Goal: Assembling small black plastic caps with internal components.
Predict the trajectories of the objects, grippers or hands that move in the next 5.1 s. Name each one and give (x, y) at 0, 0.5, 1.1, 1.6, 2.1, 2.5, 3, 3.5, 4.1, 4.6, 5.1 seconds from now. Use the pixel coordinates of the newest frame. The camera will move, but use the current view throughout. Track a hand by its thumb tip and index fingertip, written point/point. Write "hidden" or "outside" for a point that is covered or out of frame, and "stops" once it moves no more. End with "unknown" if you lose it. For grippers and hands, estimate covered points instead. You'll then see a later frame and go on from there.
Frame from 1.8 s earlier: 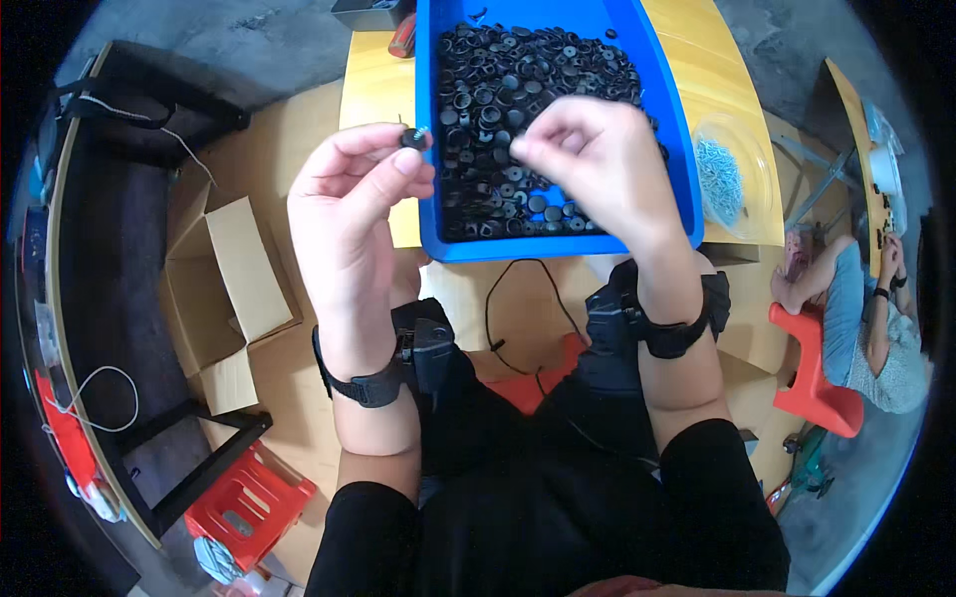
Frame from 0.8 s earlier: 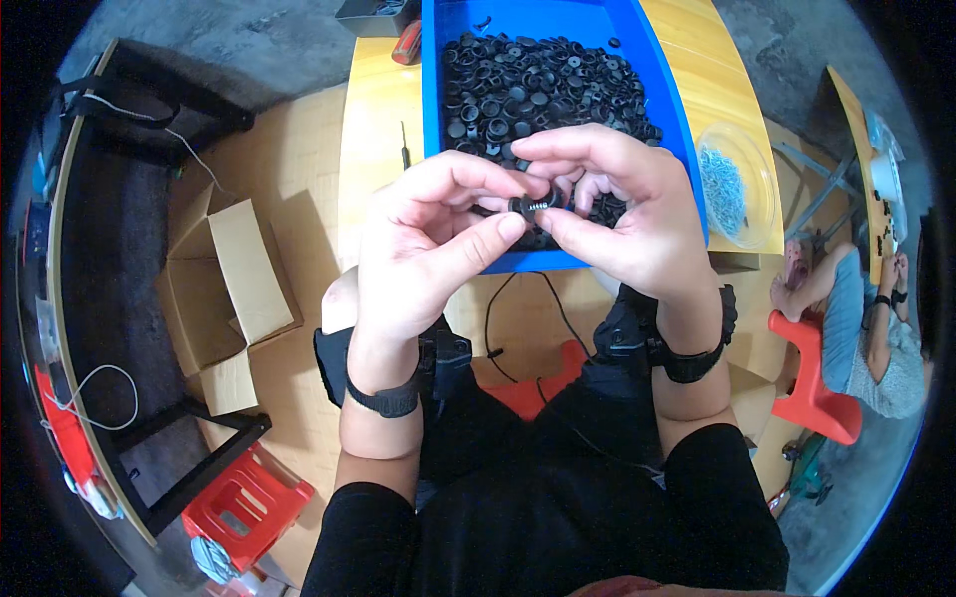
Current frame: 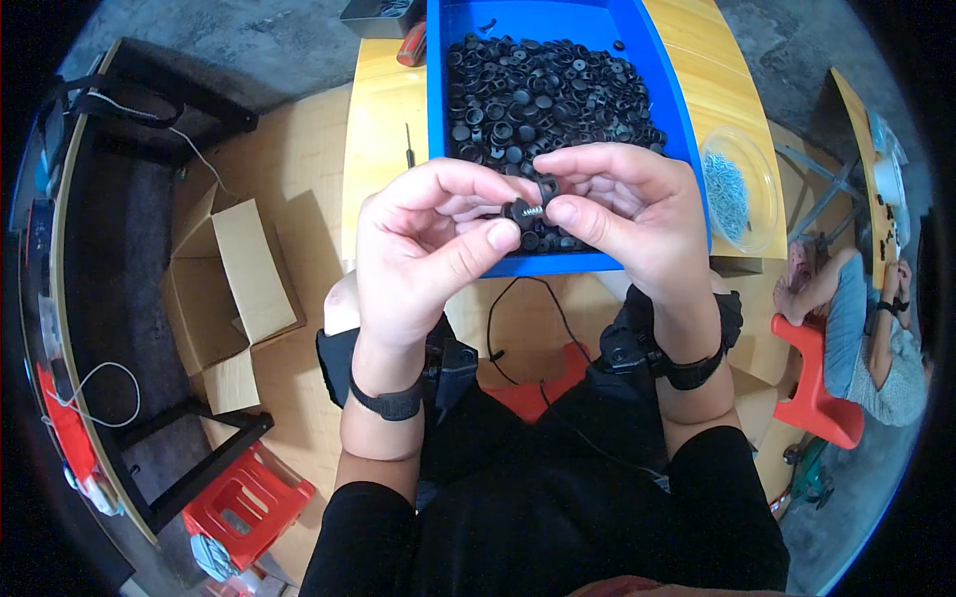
black plastic plunger with spring: (517, 212) (529, 227) (532, 228) (538, 231) (548, 251) (553, 262) (595, 183) hidden hidden hidden hidden
black plastic cap: (548, 190) (555, 224) (556, 219) (556, 225) (562, 248) (554, 265) (596, 183) hidden hidden hidden hidden
black plastic plunger: hidden hidden hidden hidden hidden hidden hidden hidden (517, 201) (587, 210) (598, 223)
left hand: (512, 230)/(507, 186) (528, 252)/(515, 198) (531, 252)/(520, 208) (532, 258)/(521, 227) (558, 278)/(541, 232) (564, 284)/(545, 207) (522, 209)/(508, 151) (516, 212)/(507, 205) (517, 212)/(517, 191) (590, 232)/(599, 192) (589, 234)/(605, 202)
right hand: (555, 208)/(546, 167) (564, 250)/(556, 191) (562, 242)/(551, 190) (564, 248)/(552, 202) (575, 267)/(555, 223) (579, 274)/(554, 241) (624, 194)/(622, 156) (809, 182)/(817, 174) (719, 170)/(722, 164) (620, 205)/(613, 193) (601, 208)/(600, 182)

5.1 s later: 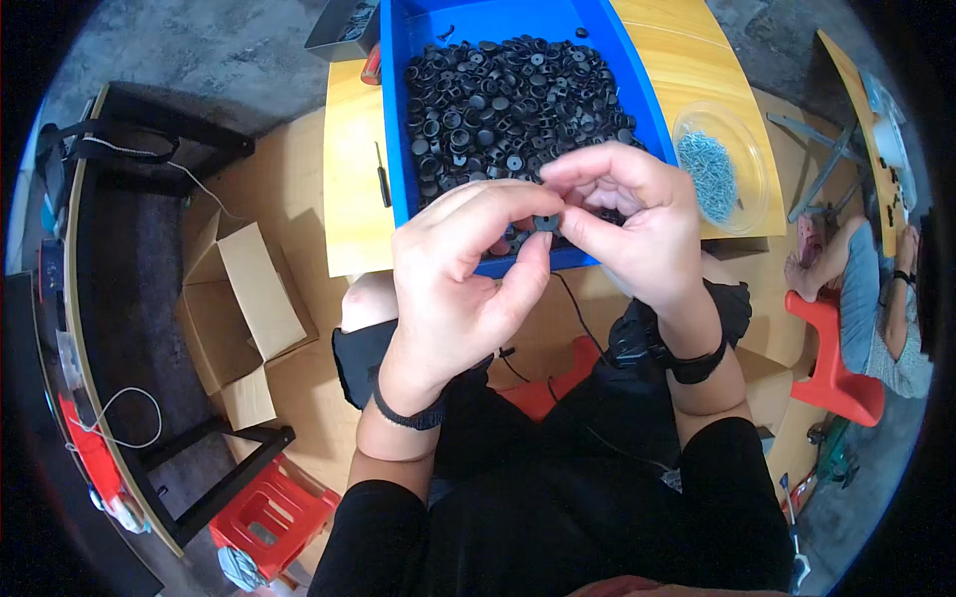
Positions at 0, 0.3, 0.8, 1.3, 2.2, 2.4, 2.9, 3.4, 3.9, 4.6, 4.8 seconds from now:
black plastic plunger: (547, 222) (521, 212) (523, 213) (498, 201) (454, 203) (452, 201) (452, 205) (470, 235) (483, 238) (494, 241) (498, 247)
small metal spring: (554, 195) (553, 195) (532, 212) (510, 207) (470, 196) (466, 195) (466, 202) (482, 231) hidden hidden hidden
black plastic cap: hidden hidden hidden hidden (482, 185) (475, 186) (499, 191) (498, 223) (504, 228) (507, 239) (511, 245)
left hand: (539, 235)/(550, 201) (523, 223)/(526, 193) (521, 224)/(525, 155) (496, 220)/(493, 184) (454, 216)/(449, 184) (450, 218)/(444, 183) (446, 225)/(441, 186) (471, 263)/(452, 213) (483, 270)/(463, 229) (490, 267)/(473, 237) (498, 278)/(474, 218)
right hand: (554, 206)/(549, 179) (571, 205)/(570, 181) (545, 213)/(548, 202) (513, 195)/(509, 182) (491, 194)/(492, 180) (495, 204)/(481, 168) (508, 213)/(496, 169) (506, 250)/(491, 195) (509, 260)/(493, 199) (515, 257)/(500, 211) (520, 263)/(507, 216)

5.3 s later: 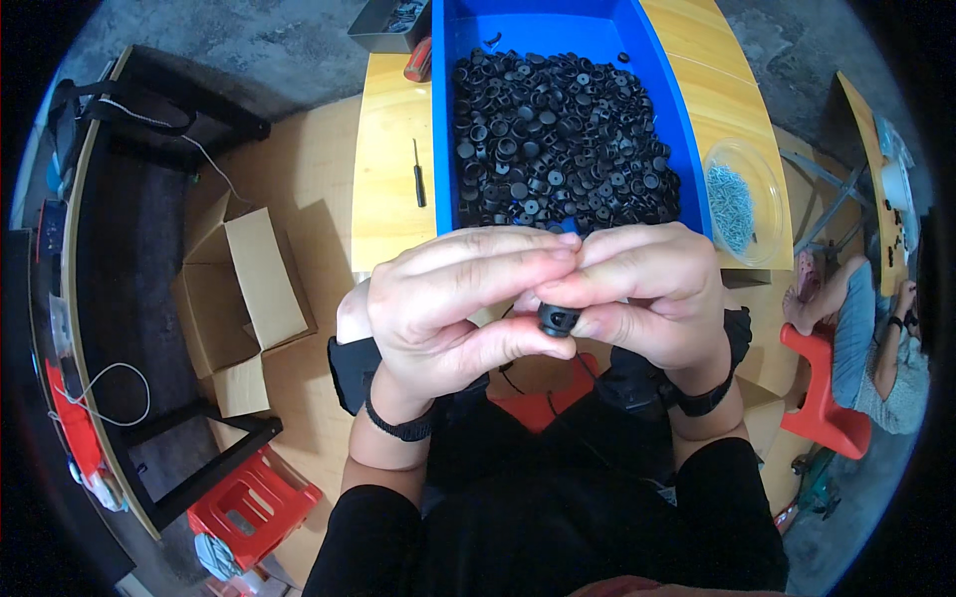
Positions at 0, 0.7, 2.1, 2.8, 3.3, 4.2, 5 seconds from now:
black plastic plunger: (557, 316) (667, 173) hidden hidden hidden hidden hidden
black plastic cap: (559, 319) (668, 173) hidden hidden hidden hidden hidden
black plastic plunger: hidden hidden (512, 222) (604, 535) (547, 496) (455, 342) (482, 398)
small metal spring: hidden hidden hidden (617, 532) (555, 456) (469, 340) (498, 396)
left hand: (569, 367)/(561, 251) (503, 214)/(472, 151) (507, 231)/(512, 214) (588, 514)/(585, 540) (539, 474)/(561, 496) (454, 353)/(446, 330) (477, 411)/(480, 385)
right hand: (569, 330)/(545, 292) (688, 193)/(685, 155) (719, 167)/(717, 165) (631, 527)/(630, 520) (562, 477)/(568, 468) (494, 165)/(492, 157) (526, 383)/(535, 369)

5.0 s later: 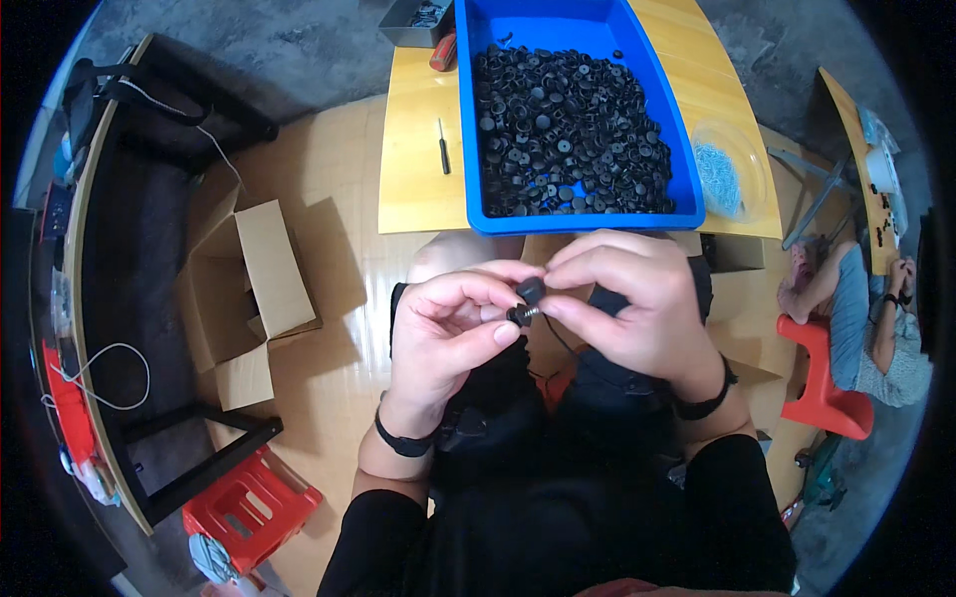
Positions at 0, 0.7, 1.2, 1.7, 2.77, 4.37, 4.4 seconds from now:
black plastic plunger: (518, 315) (534, 370) (526, 354) (538, 341) (542, 334) (555, 359) (560, 357)
small metal spring: (533, 312) (552, 369) (542, 355) (551, 338) hidden hidden hidden
black plastic cap: (530, 290) (555, 312) (550, 320) (566, 335) (557, 327) (565, 352) (567, 351)
left hand: (513, 331)/(517, 301) (531, 388)/(533, 354) (522, 372)/(531, 338) (532, 360)/(527, 329) (537, 351)/(527, 327) (565, 380)/(539, 325) (562, 379)/(542, 331)
right hand: (558, 298)/(567, 279) (565, 326)/(577, 308) (558, 333)/(561, 302) (573, 358)/(565, 310) (565, 348)/(556, 304) (566, 367)/(557, 332) (567, 365)/(559, 330)

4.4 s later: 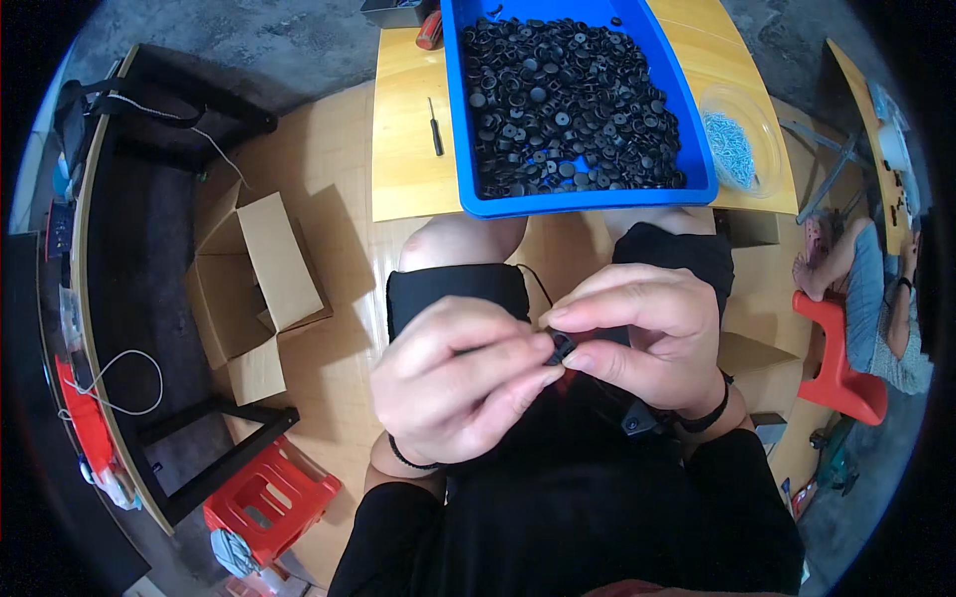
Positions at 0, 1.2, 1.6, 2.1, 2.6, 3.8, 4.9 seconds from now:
black plastic plunger: (554, 354) (549, 340) (546, 346) (557, 368) (582, 307) hidden hidden
black plastic cap: (562, 346) (560, 331) (548, 345) (558, 370) (583, 305) hidden hidden
left hand: (558, 377)/(533, 327) (544, 360)/(533, 316) (550, 376)/(553, 299) (558, 394)/(558, 329) (568, 348)/(554, 267) (540, 170)/(531, 159) (535, 168)/(533, 158)
right hand: (564, 361)/(553, 324) (569, 347)/(559, 304) (563, 353)/(550, 322) (573, 374)/(555, 351) (621, 299)/(613, 270) (718, 156)/(720, 152) (694, 175)/(690, 166)

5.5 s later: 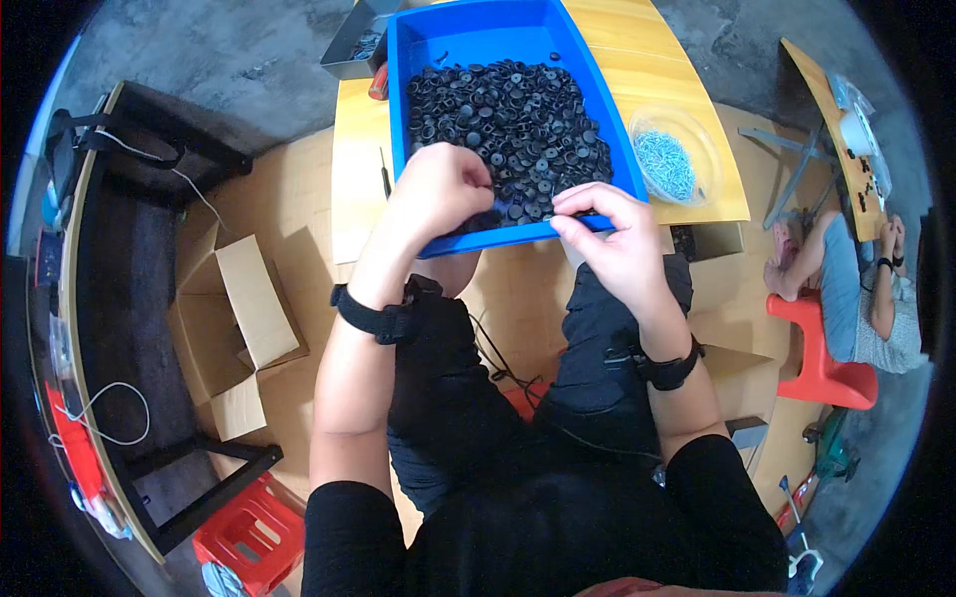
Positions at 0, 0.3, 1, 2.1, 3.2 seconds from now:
small metal spring: (550, 215) (555, 223) (591, 203) (573, 204) (492, 323)
black plastic plunger: hidden hidden hidden (497, 191) (487, 328)
left hand: (485, 199)/(484, 189) (497, 215)/(518, 194) (492, 168)/(491, 153) (498, 204)/(492, 187) (487, 342)/(484, 315)
right hand: (563, 218)/(568, 209) (565, 231)/(570, 224) (598, 208)/(600, 197) (583, 208)/(583, 197) (498, 333)/(503, 320)

